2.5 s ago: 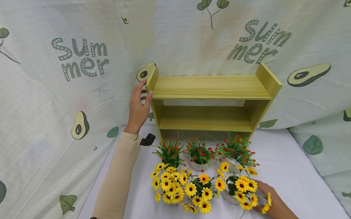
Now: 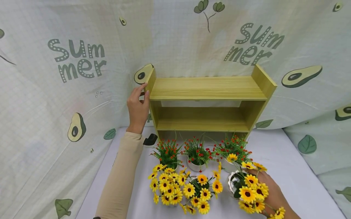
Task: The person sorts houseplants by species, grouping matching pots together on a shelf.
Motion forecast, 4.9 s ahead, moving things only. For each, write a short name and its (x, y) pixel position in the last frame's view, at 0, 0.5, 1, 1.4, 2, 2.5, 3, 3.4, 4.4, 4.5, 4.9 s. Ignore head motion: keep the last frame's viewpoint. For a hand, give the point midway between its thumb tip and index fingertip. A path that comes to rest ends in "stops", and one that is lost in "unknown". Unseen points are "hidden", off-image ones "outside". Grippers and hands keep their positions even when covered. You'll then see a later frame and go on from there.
yellow sunflowers in white faceted pot with twine: (247, 187) (260, 165) (254, 139) (253, 123) (252, 89) (250, 74) (251, 69) stops
right hand: (247, 181) (261, 157) (267, 131) (265, 113) (262, 78) (258, 70) (254, 68) (251, 67) (269, 89) (270, 97) (267, 131)

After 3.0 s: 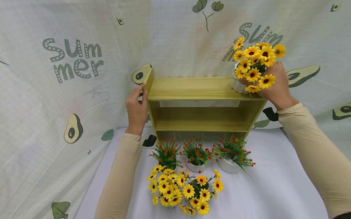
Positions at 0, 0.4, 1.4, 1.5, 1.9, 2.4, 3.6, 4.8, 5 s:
right hand: (253, 68) (250, 67) (268, 89) (269, 97) (266, 131) (265, 153) (242, 160) (234, 158) (237, 159)

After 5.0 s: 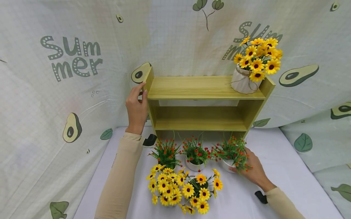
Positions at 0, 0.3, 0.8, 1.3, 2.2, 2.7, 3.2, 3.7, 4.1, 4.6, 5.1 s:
red-flowered grass plant in white pot: (231, 156) (234, 158) (238, 157) (240, 152) (235, 129) (231, 120) (227, 116) (226, 115) stops
right hand: (237, 158) (241, 161) (248, 159) (251, 153) (253, 133) (243, 121) (232, 116) (230, 120) (229, 118) (230, 117) (233, 122)

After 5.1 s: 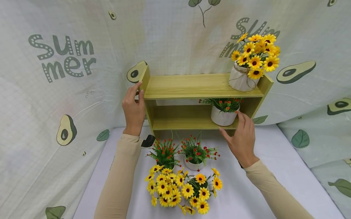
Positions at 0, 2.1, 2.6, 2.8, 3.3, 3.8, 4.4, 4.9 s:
yellow sunflowers in white ribbed pot: (199, 192) (199, 192) (200, 193) (201, 194) (202, 195) (212, 190) (224, 170) (228, 146)

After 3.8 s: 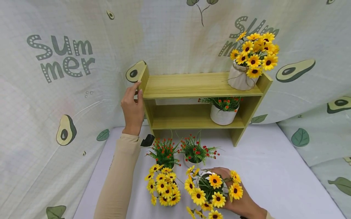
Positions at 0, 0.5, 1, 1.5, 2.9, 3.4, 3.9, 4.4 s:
yellow sunflowers in white ribbed pot: (211, 189) (222, 169) (226, 145) hidden (205, 65) stops
right hand: (211, 190) (225, 165) (229, 142) unknown

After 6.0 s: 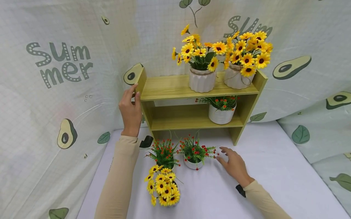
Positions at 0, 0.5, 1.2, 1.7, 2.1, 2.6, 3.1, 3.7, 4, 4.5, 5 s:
red-flowered grass plant in white pot: (194, 153) (194, 153) (193, 153) (194, 154) (199, 152) (200, 140) (195, 121) (192, 113) (192, 112) stops
right hand: (220, 155) (207, 161) (201, 161) (198, 159) (203, 155) (206, 138) (199, 123) (196, 119) (194, 121) (194, 117) (198, 120)

